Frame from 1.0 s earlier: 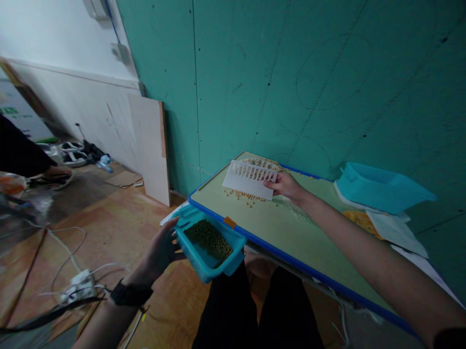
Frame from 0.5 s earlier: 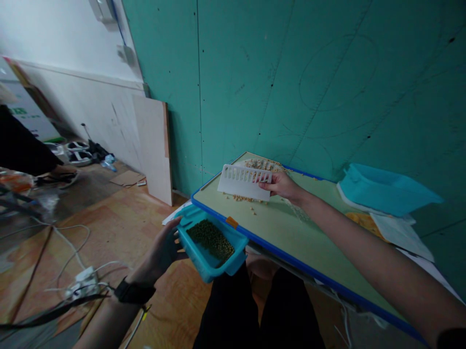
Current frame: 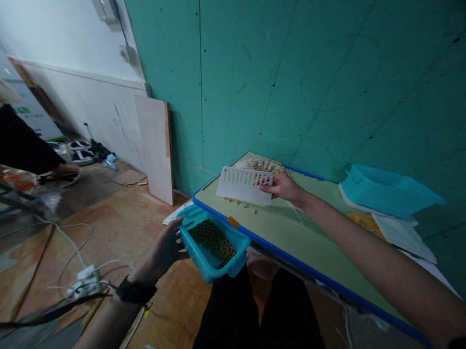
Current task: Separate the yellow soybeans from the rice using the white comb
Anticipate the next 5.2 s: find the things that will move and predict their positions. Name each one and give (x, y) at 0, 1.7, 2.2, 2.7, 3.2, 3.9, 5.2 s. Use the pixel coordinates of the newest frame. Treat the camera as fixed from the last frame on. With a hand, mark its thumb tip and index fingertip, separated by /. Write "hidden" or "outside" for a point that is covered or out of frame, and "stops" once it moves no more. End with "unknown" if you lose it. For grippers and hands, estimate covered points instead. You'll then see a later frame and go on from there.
white slotted comb: (245, 185) (238, 199) (252, 206) (278, 229) (276, 224) (272, 189) (258, 190)
teal container with beans: (213, 245) (221, 258) (235, 270) (253, 282) (259, 284) (233, 267) (228, 259)
small batch of yellow soybeans: (240, 203) (231, 215) (243, 208) (255, 201) (255, 201) (255, 201) (252, 209)
left hand: (184, 218)/(192, 226) (187, 229)/(199, 238) (198, 237)/(211, 244) (215, 243)/(227, 247) (223, 245)/(233, 252) (204, 235)/(212, 239) (197, 228)/(209, 235)
right hand: (254, 191)/(255, 187) (251, 207)/(250, 201) (266, 212)/(264, 208) (291, 238)/(286, 235) (291, 236)/(285, 236) (281, 195)/(280, 194) (267, 196)/(269, 193)

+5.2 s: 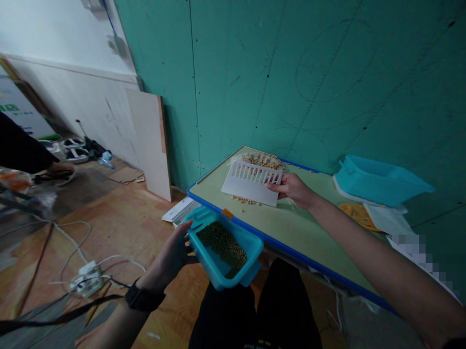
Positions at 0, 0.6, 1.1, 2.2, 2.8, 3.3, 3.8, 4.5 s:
white slotted comb: (252, 182) (249, 187) (249, 191) (256, 202) (265, 220) (295, 207) (285, 246) (289, 184)
teal container with beans: (224, 249) (224, 250) (225, 251) (234, 258) (246, 265) (250, 265) (251, 267) (239, 262)
small batch of yellow soybeans: (246, 201) (244, 207) (244, 210) (245, 215) hidden hidden hidden hidden
left hand: (193, 220)/(205, 228) (193, 221)/(204, 228) (193, 221)/(204, 230) (198, 228)/(211, 233) (209, 229)/(224, 238) (215, 230)/(225, 239) (216, 233)/(225, 242) (208, 228)/(217, 234)
right hand: (261, 187)/(263, 185) (260, 193)/(261, 190) (261, 195)/(261, 193) (268, 210)/(267, 207) (279, 229)/(274, 227) (311, 215)/(306, 217) (308, 258)/(288, 252) (299, 192)/(299, 198)

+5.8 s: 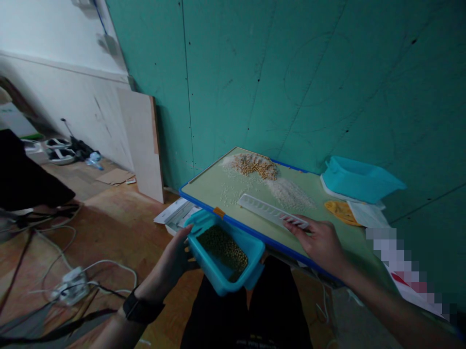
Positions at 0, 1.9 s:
white slotted comb: (271, 212) (216, 183)
teal container with beans: (224, 252) (222, 289)
left hand: (193, 223)/(204, 230) (197, 253)/(203, 260)
right hand: (289, 221)/(279, 220) (206, 196)/(208, 193)

